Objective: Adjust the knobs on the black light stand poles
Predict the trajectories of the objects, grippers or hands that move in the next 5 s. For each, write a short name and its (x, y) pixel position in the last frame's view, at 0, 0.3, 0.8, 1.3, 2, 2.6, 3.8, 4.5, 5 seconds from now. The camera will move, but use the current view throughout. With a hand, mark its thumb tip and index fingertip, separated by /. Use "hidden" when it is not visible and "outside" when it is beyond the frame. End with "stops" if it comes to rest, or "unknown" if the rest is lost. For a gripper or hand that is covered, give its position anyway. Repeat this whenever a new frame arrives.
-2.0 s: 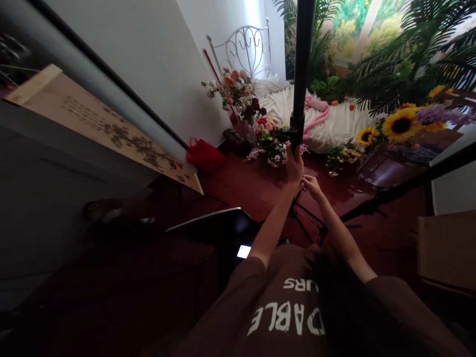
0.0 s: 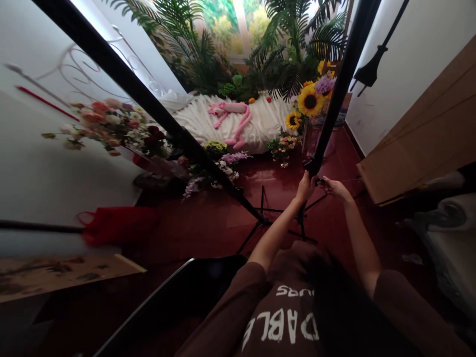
right hand: (321, 176)/(320, 184) (321, 182)/(323, 182) (310, 173)/(316, 160) (304, 158)/(312, 149) (311, 144)/(321, 132) (323, 181)/(321, 174) (321, 181)/(322, 178) (322, 179)/(322, 178) (322, 188)/(322, 189)

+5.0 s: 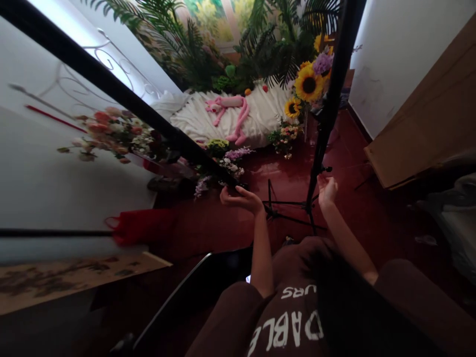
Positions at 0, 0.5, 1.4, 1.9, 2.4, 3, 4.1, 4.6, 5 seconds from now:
left hand: (235, 188)/(232, 182) (228, 180)/(233, 177) (228, 179)/(231, 176) (229, 178)/(229, 175) (229, 178)/(232, 175) (229, 178)/(232, 175) (234, 180)/(229, 174) (234, 179)/(233, 176) unknown
right hand: (328, 177)/(327, 178) (272, 176)/(270, 173) (240, 180)/(248, 189) (240, 182)/(250, 187) (237, 192)/(246, 190) (170, 160)/(135, 130) (215, 186)/(202, 171) (246, 195)/(241, 188) (241, 190)/(246, 187)

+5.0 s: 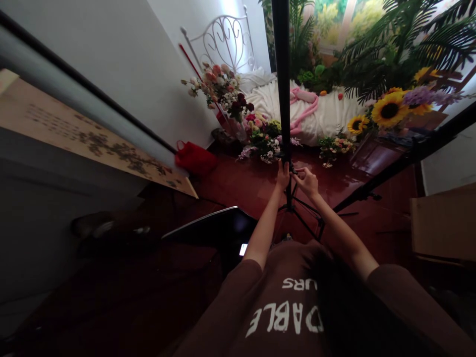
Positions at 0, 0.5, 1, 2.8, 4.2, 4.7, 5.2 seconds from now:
black light stand: (394, 167) (394, 167) (394, 167) (406, 159) (405, 162) (411, 159) (403, 162)
right hand: (292, 173)/(296, 173) (290, 169)/(295, 176) (320, 203)/(319, 204) (383, 190)/(378, 198) (381, 196)/(378, 196) (395, 145)/(414, 127) (371, 170)/(386, 158)

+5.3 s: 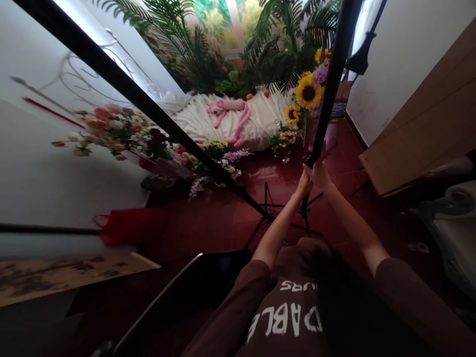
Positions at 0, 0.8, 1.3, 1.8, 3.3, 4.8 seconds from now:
black light stand: (195, 149) (195, 149) (195, 149) (195, 149) (204, 152) (196, 146)
left hand: (316, 172)/(309, 160) (315, 169)/(309, 162) (315, 169)/(307, 163) (316, 170)/(311, 164) (226, 177)/(231, 176) (214, 170)/(220, 168)
right hand: (301, 157)/(309, 142) (323, 177)/(323, 167) (324, 165)/(318, 167) (321, 172)/(322, 169) (244, 184)/(239, 190) (242, 203)/(236, 185)

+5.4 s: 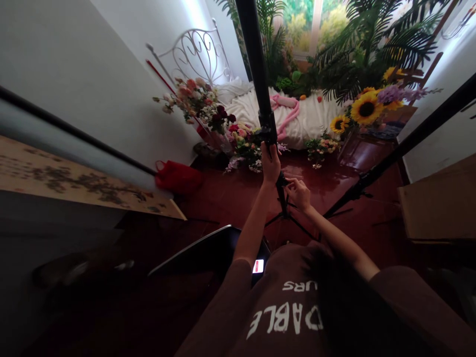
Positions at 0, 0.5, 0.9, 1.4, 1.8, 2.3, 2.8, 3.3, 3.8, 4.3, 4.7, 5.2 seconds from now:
black light stand: (379, 168) (379, 168) (379, 168) (379, 168) (379, 168) (385, 159) (388, 157) (389, 157) (392, 152) (395, 151) (392, 154) (386, 156)
left hand: (272, 144)/(276, 144) (271, 146)/(275, 147) (273, 147)/(276, 149) (275, 151)/(275, 147) (295, 178)/(282, 170) (359, 187)/(358, 179) (361, 189)/(360, 186) stops
right hand: (285, 186)/(286, 180) (282, 180)/(288, 183) (282, 179)/(288, 184) (291, 183)/(287, 194) (330, 201)/(323, 212) (376, 189)/(364, 198) (367, 195)/(367, 196) (362, 187)/(364, 179) unknown

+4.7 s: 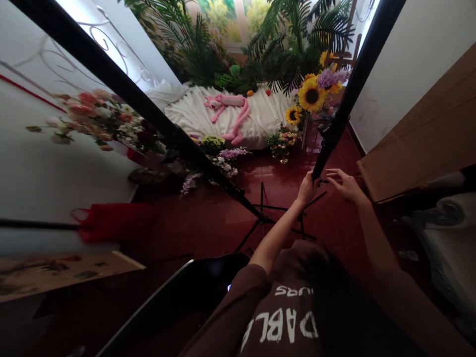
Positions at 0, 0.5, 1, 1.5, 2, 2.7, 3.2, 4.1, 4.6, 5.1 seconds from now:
black light stand: (189, 148) (189, 148) (189, 148) (189, 148) (189, 148) (189, 148) (189, 148) (189, 157) (190, 159) (184, 160)
black light stand: (332, 139) (329, 142) (329, 142) (327, 146) stops
left hand: (318, 178)/(315, 173) (318, 179)/(316, 173) (318, 178)/(316, 173) (318, 179)/(316, 173) (318, 178)/(315, 173) (270, 209)/(271, 210) unknown
right hand: (326, 178)/(326, 171) (326, 174)/(324, 172) (328, 180)/(329, 171) (325, 185)/(326, 175) (324, 181)/(325, 173) (320, 190)/(319, 191) (265, 196)/(268, 200) (239, 186)/(236, 196) (234, 189)/(237, 195) (219, 186)/(216, 155)

